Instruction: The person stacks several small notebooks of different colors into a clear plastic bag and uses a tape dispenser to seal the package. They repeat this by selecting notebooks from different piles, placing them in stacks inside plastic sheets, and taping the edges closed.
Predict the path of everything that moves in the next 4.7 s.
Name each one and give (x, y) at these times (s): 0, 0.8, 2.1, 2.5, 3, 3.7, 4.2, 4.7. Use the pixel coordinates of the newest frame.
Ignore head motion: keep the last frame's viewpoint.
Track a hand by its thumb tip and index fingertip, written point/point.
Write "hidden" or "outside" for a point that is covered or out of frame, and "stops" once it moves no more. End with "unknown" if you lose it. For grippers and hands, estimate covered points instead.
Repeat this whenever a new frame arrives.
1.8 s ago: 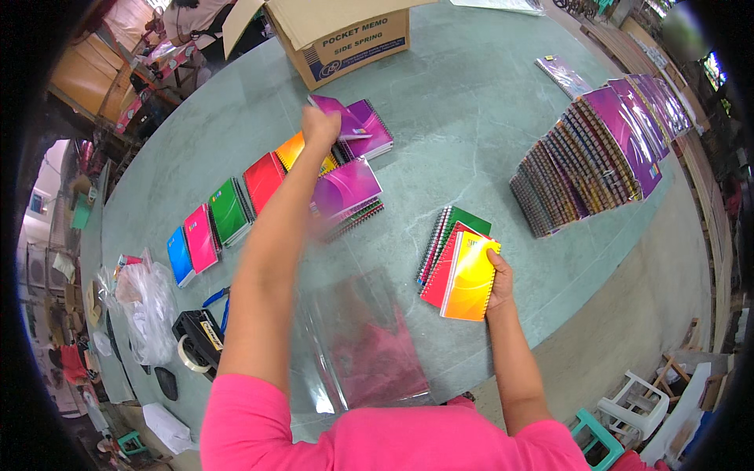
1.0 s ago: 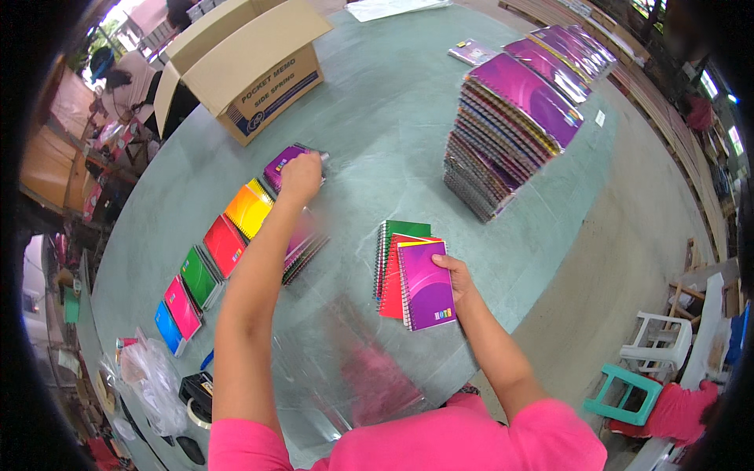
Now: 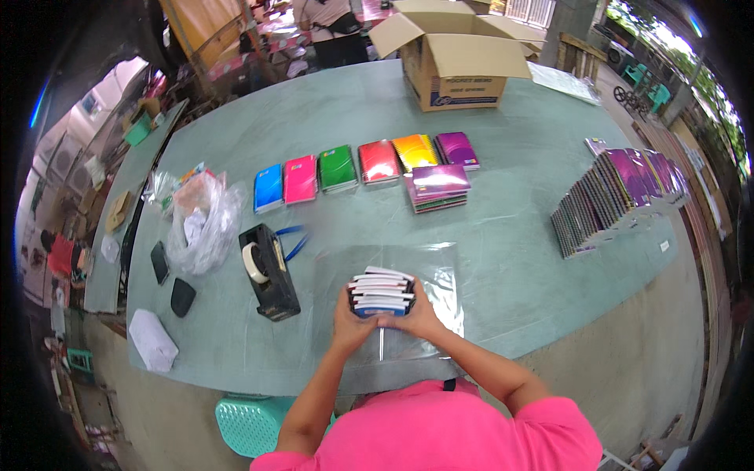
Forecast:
stack of colored spiral notebooks: (382, 293) (397, 300) (387, 301) stops
left hand: (386, 318)/(356, 283) (396, 327)/(373, 285) (383, 318)/(363, 302) (458, 345)/(449, 341) (448, 338)/(446, 335) (383, 289)/(365, 270) (400, 250)/(402, 229) (363, 273)/(366, 263)
right hand: (380, 328)/(395, 272) (386, 327)/(407, 278) (389, 309)/(415, 310) (461, 268)/(462, 288) (466, 306)/(455, 323) (388, 314)/(397, 311) (385, 341)/(391, 321) (400, 329)/(387, 308)

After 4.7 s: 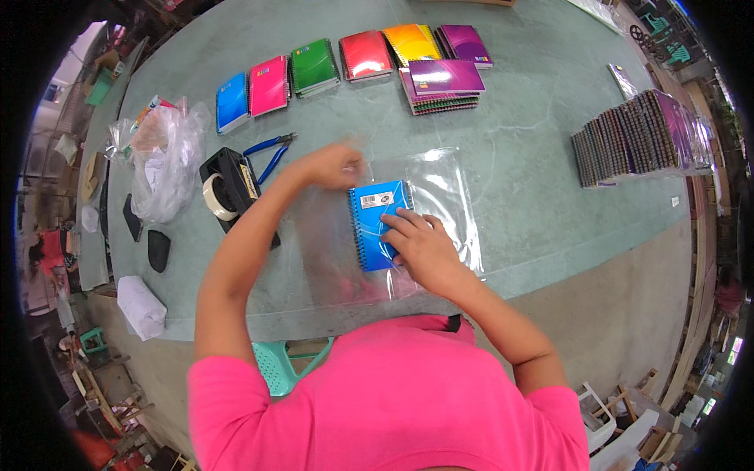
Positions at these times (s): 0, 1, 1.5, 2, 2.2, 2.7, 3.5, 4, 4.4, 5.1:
stack of colored spiral notebooks: (381, 224) (383, 217) (387, 220) (387, 226) (383, 226) (387, 224) (385, 222) (385, 235) (385, 235) (413, 238)
clear plastic sheet: (384, 224) (386, 227) (390, 227) (389, 232) (385, 230) (389, 227) (387, 228) (386, 237) (386, 237) (413, 237)
left hand: (352, 188)/(355, 175) (397, 244)/(386, 238) (391, 242)/(383, 230) (362, 243)/(351, 236) (231, 238)/(234, 241) (250, 261)/(250, 266) (378, 223)/(355, 204) (364, 270)/(344, 214) (347, 286)/(320, 269) (415, 294)/(406, 249)
right hand: (400, 258)/(384, 233) (401, 249)/(384, 185) (386, 183)/(356, 149) (405, 224)/(374, 222) (409, 229)/(399, 225) (404, 233)/(394, 213) (407, 223)/(423, 186) (427, 254)/(417, 217) (454, 243)/(460, 227) (435, 246)/(450, 215)

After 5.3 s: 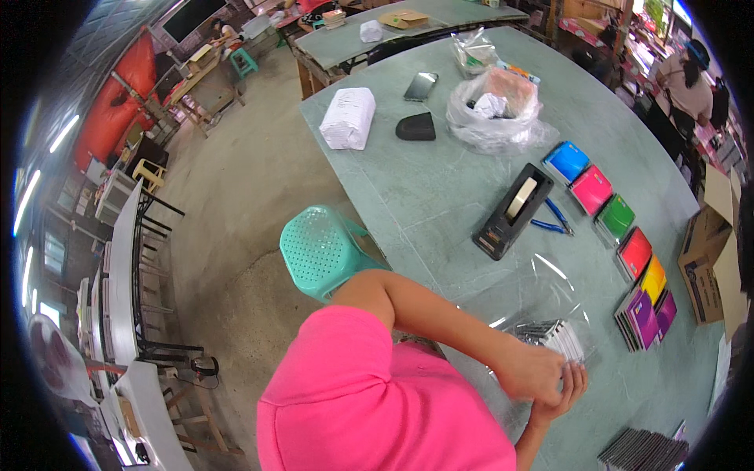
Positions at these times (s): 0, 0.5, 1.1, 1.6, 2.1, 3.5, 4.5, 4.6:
left hand: (520, 404)/(537, 394) (527, 349)/(547, 346) (543, 347)/(570, 315) (510, 376)/(525, 380) (568, 352)/(572, 358) (552, 340)/(567, 328) (509, 202)/(497, 211) (508, 205)/(496, 214)
right hand: (547, 379)/(566, 370) (554, 366)/(562, 355) (557, 359)/(591, 340) (547, 381)/(556, 373) (541, 369)/(556, 356) (557, 355)/(585, 337) (539, 358)/(547, 356) (540, 358)/(548, 357)

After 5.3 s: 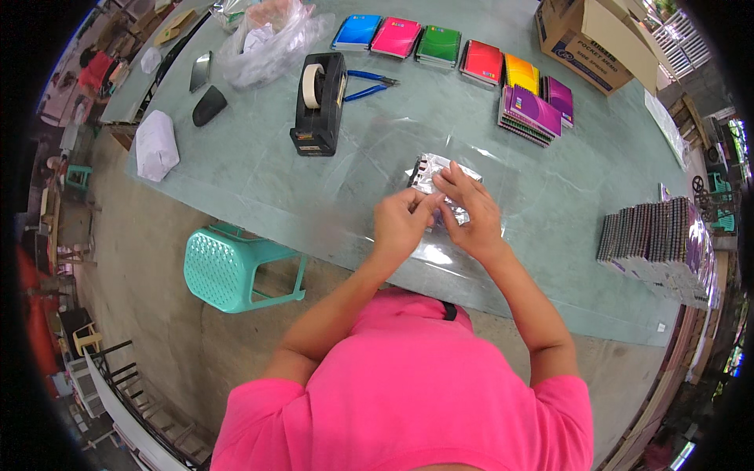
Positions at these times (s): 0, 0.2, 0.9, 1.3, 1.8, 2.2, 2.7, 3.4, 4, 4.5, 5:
stack of colored spiral notebooks: (443, 188) (443, 189) (455, 173) (439, 185) (445, 169) (437, 187) (439, 192) (444, 189) (450, 194) (435, 185) (437, 177)
clear plastic sheet: (443, 188) (443, 189) (451, 173) (440, 182) (445, 169) (437, 187) (439, 192) (444, 189) (450, 194) (435, 185) (437, 177)
left hand: (439, 200)/(431, 207) (430, 208)/(414, 215) (436, 234)/(431, 194) (433, 152)/(436, 169) (406, 119)/(412, 142) (389, 219)/(450, 211) (412, 218)/(437, 196) (418, 182)/(423, 177) (435, 185)/(438, 181) (417, 141)/(431, 108) (435, 186)/(448, 137)
right hand: (439, 206)/(450, 165) (440, 214)/(449, 168) (471, 200)/(483, 136) (461, 164)/(444, 169) (525, 195)/(496, 175) (445, 231)/(459, 201) (443, 227)/(460, 204) (446, 222)/(439, 201) (442, 223)/(435, 203) (448, 223)/(441, 204) (437, 212)/(444, 201)

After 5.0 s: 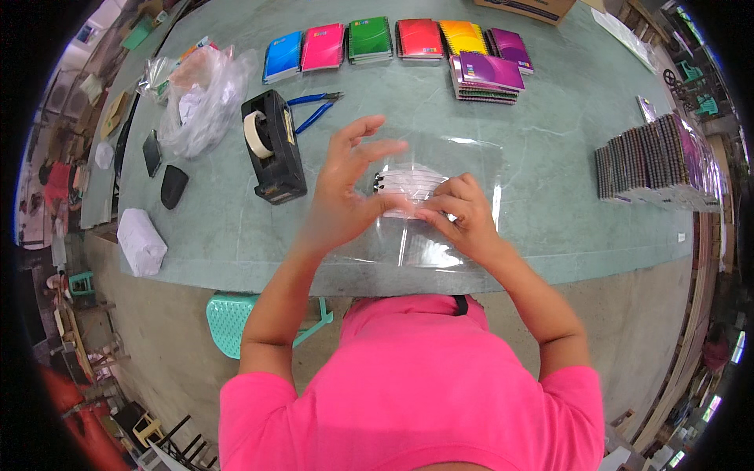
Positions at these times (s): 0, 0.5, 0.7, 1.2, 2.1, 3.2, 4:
stack of colored spiral notebooks: (410, 193) (415, 198) (416, 201) (396, 205) (405, 199) (405, 194) (413, 194)
clear plastic sheet: (410, 193) (415, 194) (416, 201) (396, 205) (405, 199) (405, 194) (413, 194)
left hand: (411, 205)/(405, 152) (407, 198)/(406, 176) (405, 215)/(407, 197) (387, 230)/(388, 210) (282, 201)/(285, 202) (261, 162)/(264, 167) (405, 201)/(378, 175)
right hand: (423, 222)/(426, 209) (423, 197)/(424, 171) (434, 205)/(421, 191) (417, 221)/(398, 195) (411, 210)/(402, 176) (405, 182)/(405, 166) (416, 162)/(403, 171)

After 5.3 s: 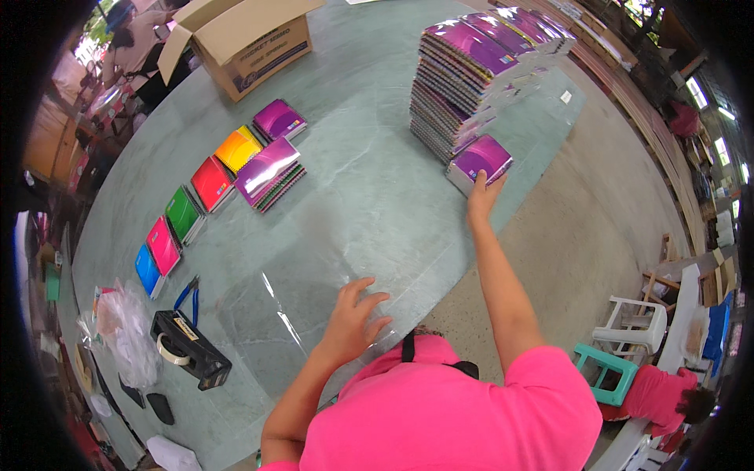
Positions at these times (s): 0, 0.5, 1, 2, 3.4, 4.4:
stack of colored spiral notebooks: (270, 174) (270, 174) (284, 175) (269, 320) (296, 310) (293, 311)
clear plastic sheet: (300, 316) (314, 311) (314, 311) (314, 311) (314, 311) (312, 305)
left hand: (391, 323)/(389, 298) (278, 216)/(262, 207) (270, 183)/(258, 186) (297, 340)/(253, 303) (304, 321)/(296, 316) (377, 313)/(370, 315)
right hand: (484, 171)/(506, 173) (427, 194)/(438, 177) (291, 174)/(296, 179) (286, 341)/(273, 283) (292, 315)/(333, 306) (389, 269)/(404, 281)

